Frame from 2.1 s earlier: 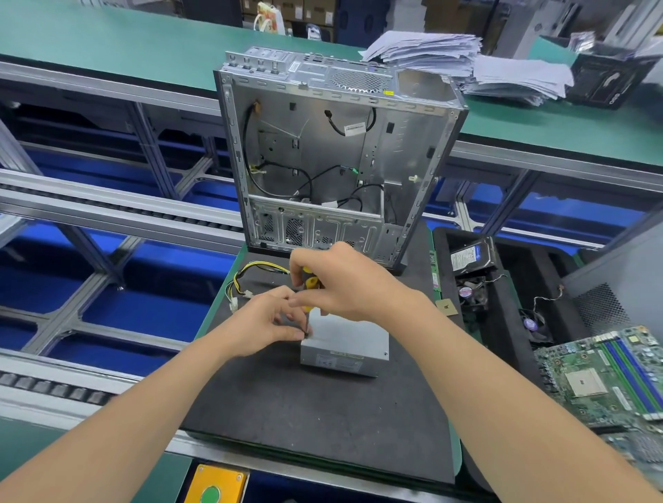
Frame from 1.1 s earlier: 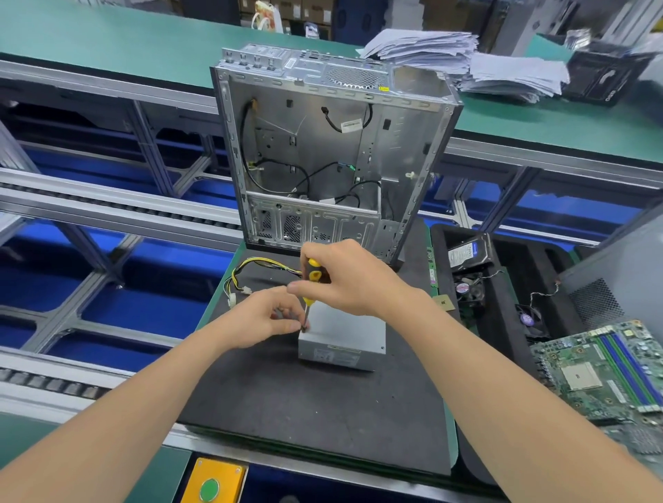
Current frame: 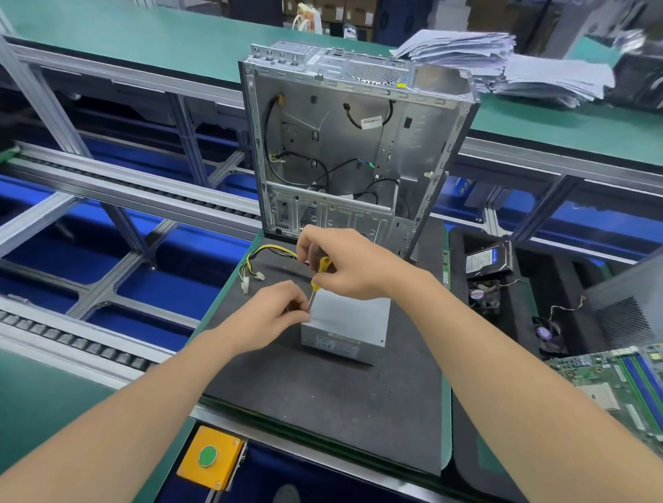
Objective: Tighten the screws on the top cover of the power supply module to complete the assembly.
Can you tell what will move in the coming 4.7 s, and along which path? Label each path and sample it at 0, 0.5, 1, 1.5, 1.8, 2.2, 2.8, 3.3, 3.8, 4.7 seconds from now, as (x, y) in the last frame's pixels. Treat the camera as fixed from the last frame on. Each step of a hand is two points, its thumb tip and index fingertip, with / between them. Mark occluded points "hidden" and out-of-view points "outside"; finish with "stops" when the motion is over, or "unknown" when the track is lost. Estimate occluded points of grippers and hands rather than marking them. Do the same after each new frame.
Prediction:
yellow and black screwdriver: (321, 270) (335, 262) (343, 236) (397, 243) (444, 257) (515, 350) (489, 355) (477, 366) stops
left hand: (309, 315)/(305, 313) (310, 302)/(307, 304) (309, 252)/(316, 252) (362, 228)/(375, 245) (404, 238)/(409, 248) (452, 324)/(466, 323) (432, 331)/(445, 336) stops
right hand: (322, 274)/(306, 259) (334, 257)/(328, 242) (331, 241)/(327, 242) (369, 245)/(370, 235) (415, 253)/(413, 247) (501, 354)/(506, 363) (485, 363)/(488, 366) (480, 380)/(483, 377) (471, 377)/(474, 376) (467, 378)/(467, 374)

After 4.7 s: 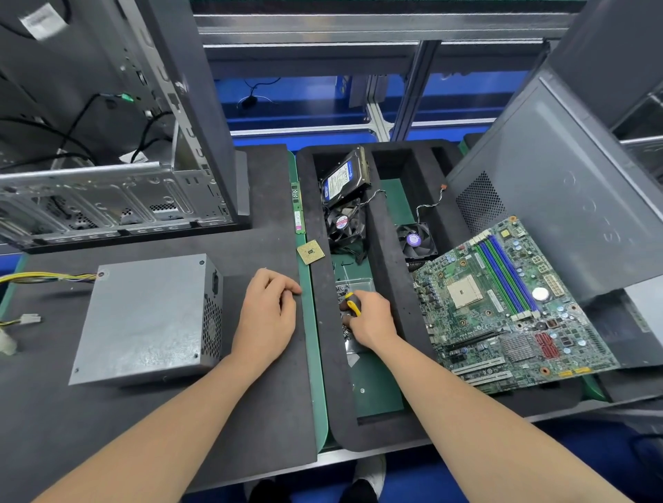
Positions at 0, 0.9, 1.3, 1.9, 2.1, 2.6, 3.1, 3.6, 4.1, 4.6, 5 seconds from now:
yellow and black screwdriver: (353, 305) (351, 274) (366, 264) (335, 272) (320, 253) (209, 229) (28, 233) (17, 239) (12, 257) (14, 271) outside
left hand: (283, 294)/(298, 296) (299, 288)/(306, 283) (263, 294)/(275, 281) (287, 282)/(296, 279) (286, 258)/(297, 268) (171, 261)/(193, 259) (29, 298)/(46, 286) (57, 305)/(56, 300) (42, 316)/(54, 307) (44, 327)/(52, 325) (52, 334)/(63, 330)
right hand: (349, 317)/(348, 313) (338, 271)/(338, 277) (359, 265)/(358, 275) (322, 273)/(328, 274) (295, 261)/(303, 260) (171, 263)/(179, 251) outside/(20, 227) outside/(25, 231) outside/(26, 246) outside/(27, 260) outside

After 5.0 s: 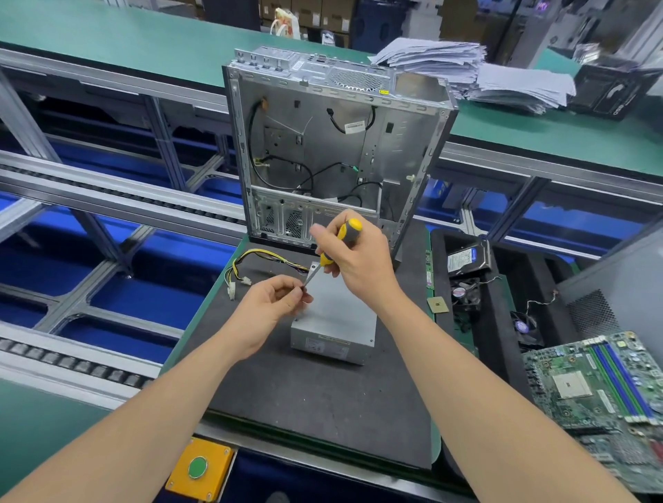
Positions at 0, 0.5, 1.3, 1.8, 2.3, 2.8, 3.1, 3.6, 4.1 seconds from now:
yellow and black screwdriver: (330, 254) (300, 275) (300, 274) (293, 278) (294, 282) (301, 287) (293, 286) (295, 279) (296, 287)
left hand: (300, 292)/(307, 292) (297, 320)/(299, 315) (292, 320)/(297, 316) (301, 322)/(295, 319) stops
right hand: (317, 227)/(332, 243) (279, 263)/(298, 255) (270, 278)/(308, 264) (283, 275)/(287, 272) (300, 282)/(283, 287) (286, 255)/(313, 260) (299, 282)/(284, 285) (278, 264)/(303, 264) (314, 281)/(294, 290)

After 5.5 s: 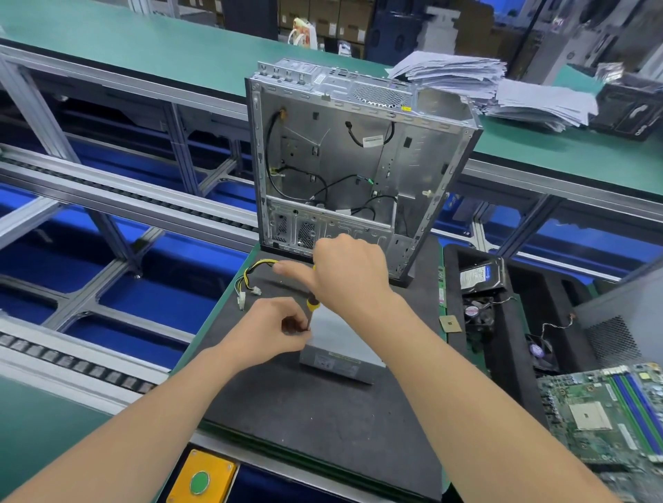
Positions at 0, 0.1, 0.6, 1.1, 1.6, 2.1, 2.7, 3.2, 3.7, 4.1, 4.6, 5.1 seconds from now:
yellow and black screwdriver: (313, 300) (319, 300) (309, 293) (310, 296) (325, 293) (309, 292) (311, 296) (371, 283) (532, 360) (521, 372) (440, 345) (432, 343)
left hand: (308, 336)/(304, 333) (307, 335)/(304, 333) (309, 336)/(305, 331) (310, 336)/(305, 334) (312, 337)/(307, 333) (308, 338)/(302, 334) (311, 339)/(307, 336) (329, 306)/(329, 305) (496, 344)/(497, 341) (492, 365)/(496, 371) (457, 317)/(462, 338) (443, 324)/(451, 328)
right hand: (271, 268)/(330, 276) (287, 286)/(319, 281) (275, 286)/(327, 281) (319, 291)/(307, 294) (296, 269)/(341, 281) (276, 279)/(328, 278) (319, 295)/(303, 299) (370, 283)/(373, 279) (533, 368)/(533, 368) (516, 377)/(514, 366) (492, 372)/(475, 372) (482, 399)/(466, 395)

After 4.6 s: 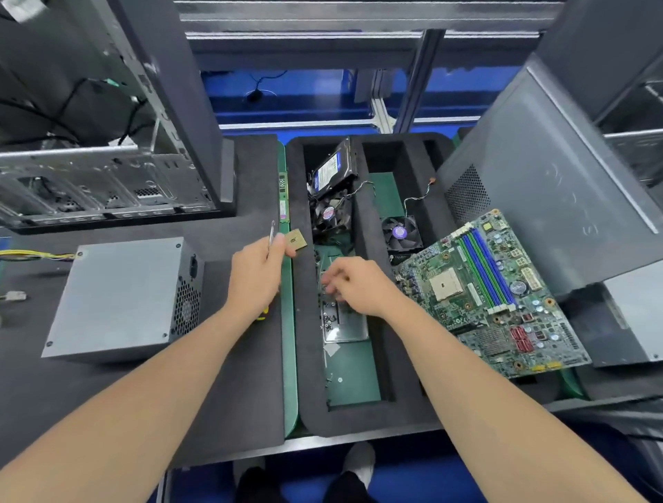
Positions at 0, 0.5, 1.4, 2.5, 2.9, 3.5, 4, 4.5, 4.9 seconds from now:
left hand: (277, 235)/(292, 256) (272, 247)/(282, 247) stops
right hand: (340, 279)/(324, 284) (345, 306)/(335, 305) (343, 314)/(338, 309) (337, 302)/(331, 295) (333, 303)/(331, 307) (337, 298)/(334, 293) (339, 297)/(335, 283) (340, 297)/(334, 285) (335, 299)/(334, 289)

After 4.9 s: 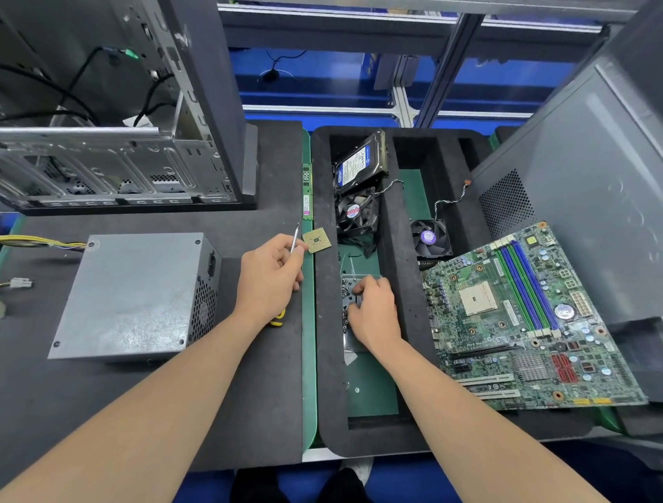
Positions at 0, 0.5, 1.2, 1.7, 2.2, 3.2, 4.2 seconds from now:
yellow and black screwdriver: (286, 274) (286, 274) (190, 271) (98, 277) (182, 174) (161, 191) (141, 283)
left hand: (295, 248)/(305, 251) (296, 245)/(292, 231) (240, 217)/(245, 226) (152, 224)/(122, 245) (149, 230)/(160, 235) (152, 252)/(162, 257) (184, 336)/(179, 336)
right hand: (356, 304)/(356, 293) (362, 285)/(357, 290) (250, 221)/(242, 216) (102, 285)/(81, 258) (191, 168)/(193, 166) (156, 173)/(178, 175) (131, 272)/(111, 237)

